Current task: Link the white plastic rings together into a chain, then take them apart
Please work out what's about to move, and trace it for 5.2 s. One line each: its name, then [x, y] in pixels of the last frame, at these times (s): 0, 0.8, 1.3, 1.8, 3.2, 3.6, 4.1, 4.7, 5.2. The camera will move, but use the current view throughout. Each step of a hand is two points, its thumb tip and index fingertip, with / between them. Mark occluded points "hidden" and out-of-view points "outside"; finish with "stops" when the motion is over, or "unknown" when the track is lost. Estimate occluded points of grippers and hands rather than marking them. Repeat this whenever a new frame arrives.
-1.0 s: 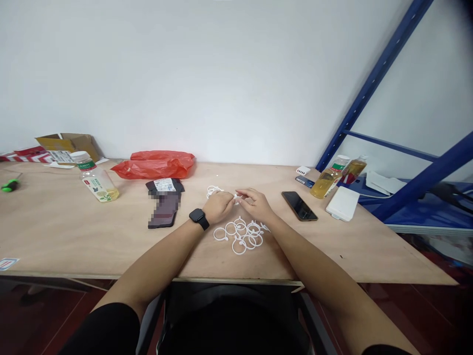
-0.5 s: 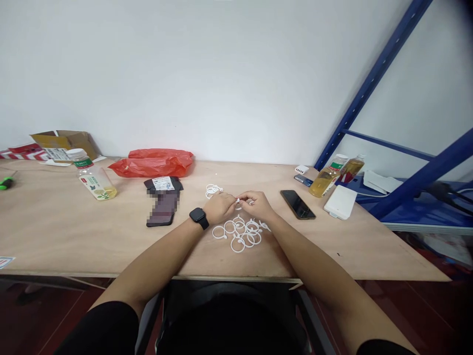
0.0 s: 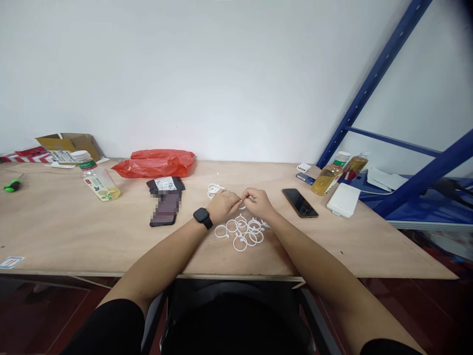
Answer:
white plastic ring: [241, 204] [222, 189] hidden hidden hidden hidden hidden hidden hidden
white plastic ring: hidden [256, 209] [241, 199] [241, 206] hidden hidden hidden hidden hidden
white plastic ring: hidden hidden hidden hidden [249, 209] [244, 206] [239, 203] [235, 195] hidden
left hand: [240, 202]/[239, 205] [227, 194]/[227, 193] [241, 201]/[240, 198] [242, 203]/[239, 204] [234, 199]/[233, 196] [245, 209]/[243, 206] [240, 200]/[237, 202] [237, 197]/[233, 198] [224, 196]/[222, 194]
right hand: [246, 200]/[241, 201] [255, 205]/[252, 204] [241, 200]/[241, 198] [242, 203]/[239, 200] [250, 204]/[250, 205] [243, 201]/[241, 203] [244, 202]/[237, 200] [250, 196]/[242, 185] [241, 216]/[237, 215]

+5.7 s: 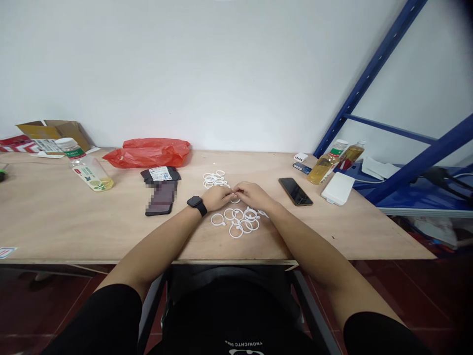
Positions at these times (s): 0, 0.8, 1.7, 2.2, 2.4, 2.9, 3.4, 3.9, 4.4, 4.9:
white plastic ring: [235, 197] [230, 182] hidden hidden hidden hidden hidden hidden hidden hidden
white plastic ring: hidden hidden [236, 189] [237, 194] [238, 195] [229, 180] hidden hidden hidden hidden
white plastic ring: [229, 214] [229, 214] [229, 214] [229, 214] [229, 214] [229, 214] [229, 213] [232, 198] stops
left hand: [237, 195]/[232, 200] [232, 185]/[227, 190] [238, 193]/[235, 196] [234, 192]/[233, 196] [235, 193]/[234, 196] [231, 185]/[226, 190] [222, 183]/[219, 184] [233, 190]/[233, 188] [234, 191]/[236, 191] [234, 191]/[233, 193]
right hand: [237, 193]/[232, 194] [249, 187]/[239, 176] [241, 188]/[239, 188] [241, 191]/[233, 189] [242, 191]/[235, 189] [240, 186]/[236, 175] [228, 210]/[225, 210] [235, 195]/[234, 193] [239, 186]/[238, 189] [238, 190]/[235, 189]

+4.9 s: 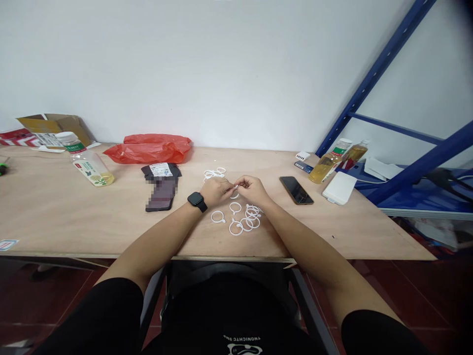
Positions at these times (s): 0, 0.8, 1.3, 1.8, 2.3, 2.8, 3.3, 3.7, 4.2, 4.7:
white plastic ring: [234, 192] [216, 175] hidden hidden hidden hidden hidden hidden hidden hidden
white plastic ring: [235, 207] [235, 207] [236, 200] [236, 191] [237, 188] [237, 189] [218, 177] hidden hidden hidden
white plastic ring: [217, 216] [217, 216] [217, 216] [217, 216] [217, 216] [217, 216] [214, 214] [229, 192] [232, 186] [235, 193]
left hand: [234, 188]/[233, 190] [220, 175]/[219, 173] [230, 186]/[230, 183] [234, 189]/[235, 188] [236, 189]/[237, 188] [237, 190]/[234, 190] [221, 183]/[218, 181] [225, 181]/[228, 183] [231, 184]/[230, 187] [235, 193]/[231, 196]
right hand: [238, 188]/[235, 186] [234, 205]/[233, 202] [236, 208]/[234, 204] [235, 189]/[235, 189] [240, 192]/[235, 189] [242, 186]/[237, 186] [224, 212]/[216, 214] [233, 191]/[232, 193] [236, 186]/[236, 186] [238, 191]/[235, 189]

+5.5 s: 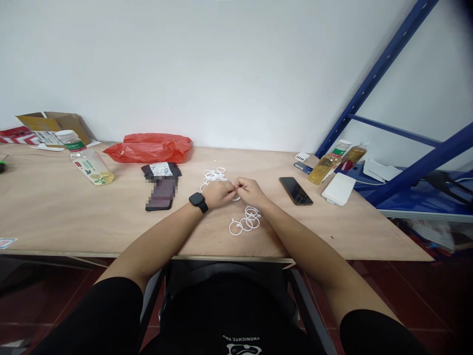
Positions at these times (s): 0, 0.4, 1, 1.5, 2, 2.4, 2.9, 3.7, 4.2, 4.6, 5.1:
white plastic ring: [236, 196] [219, 176] hidden hidden hidden hidden hidden hidden hidden hidden hidden
white plastic ring: hidden [258, 207] [255, 205] [244, 184] [241, 194] [240, 200] [236, 194] [221, 174] hidden hidden hidden
white plastic ring: hidden hidden hidden hidden hidden hidden [255, 205] [255, 205] [257, 205] [241, 192] [237, 185]
left hand: [236, 192]/[231, 195] [221, 177]/[222, 177] [223, 182]/[219, 178] [233, 188]/[235, 179] [236, 190]/[236, 191] [239, 200]/[239, 196] [237, 192]/[232, 195] [223, 175]/[222, 176] [224, 180]/[220, 178] [233, 184]/[231, 182] [234, 189]/[233, 190]
right hand: [240, 190]/[237, 192] [252, 187]/[246, 180] [254, 203]/[255, 201] [248, 183]/[247, 182] [243, 184]/[238, 182] [242, 200]/[243, 197] [238, 191]/[235, 188] [244, 191]/[240, 182] [257, 203]/[255, 202] [242, 187]/[239, 187] [237, 189]/[235, 180]

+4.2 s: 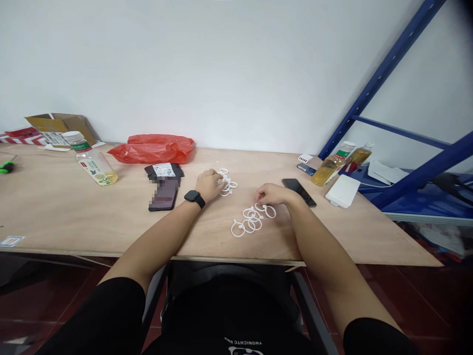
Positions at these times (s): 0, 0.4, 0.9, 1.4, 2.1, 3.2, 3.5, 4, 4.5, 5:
white plastic ring: [259, 206] [243, 193] [240, 187] [238, 192] [238, 198] [221, 178] hidden hidden hidden hidden
white plastic ring: hidden [248, 214] [248, 214] [248, 214] [248, 214] [248, 212] [244, 203] [242, 190] [240, 192] [231, 184]
left hand: [226, 182]/[223, 179] [236, 185]/[234, 183] [237, 190]/[235, 192] [239, 190]/[235, 195] [239, 194]/[232, 199] [225, 181]/[217, 182] [231, 183]/[221, 185] [241, 195]/[239, 195] [239, 193]/[233, 194] [235, 185]/[229, 188]
right hand: [259, 205]/[257, 203] [245, 189]/[241, 189] [239, 190]/[238, 181] [242, 189]/[236, 188] [242, 193]/[238, 195] [246, 212]/[243, 207] [244, 201]/[243, 200] [241, 193]/[240, 189] [243, 191]/[238, 190] [249, 189]/[241, 176]

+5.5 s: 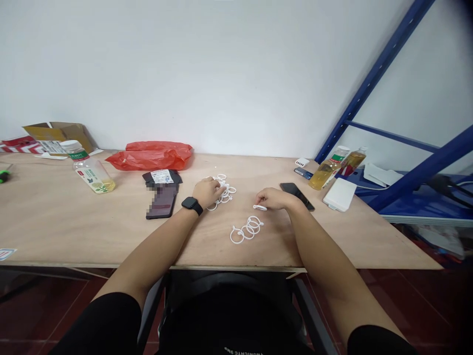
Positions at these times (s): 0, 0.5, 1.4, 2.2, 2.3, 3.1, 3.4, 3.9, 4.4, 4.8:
white plastic ring: [260, 207] [253, 203] [238, 201] [223, 181] [218, 183] hidden hidden hidden hidden hidden
white plastic ring: hidden hidden [253, 223] [253, 223] [253, 223] [246, 207] [242, 193] [236, 190] [236, 194] [240, 198]
left hand: [225, 187]/[219, 189] [227, 185]/[224, 186] [240, 199]/[235, 201] [227, 184]/[224, 185] [221, 183]/[218, 184] [223, 183]/[221, 182] [239, 200]/[238, 196] [234, 193]/[234, 195] [235, 192]/[235, 195] [239, 197]/[239, 198]
right hand: [258, 208]/[257, 208] [249, 202]/[247, 200] [240, 197]/[239, 196] [244, 194]/[241, 188] [246, 208]/[243, 204] [247, 203]/[245, 203] [244, 191]/[240, 187] [242, 193]/[234, 185] [241, 194]/[235, 192] [242, 195]/[239, 196]

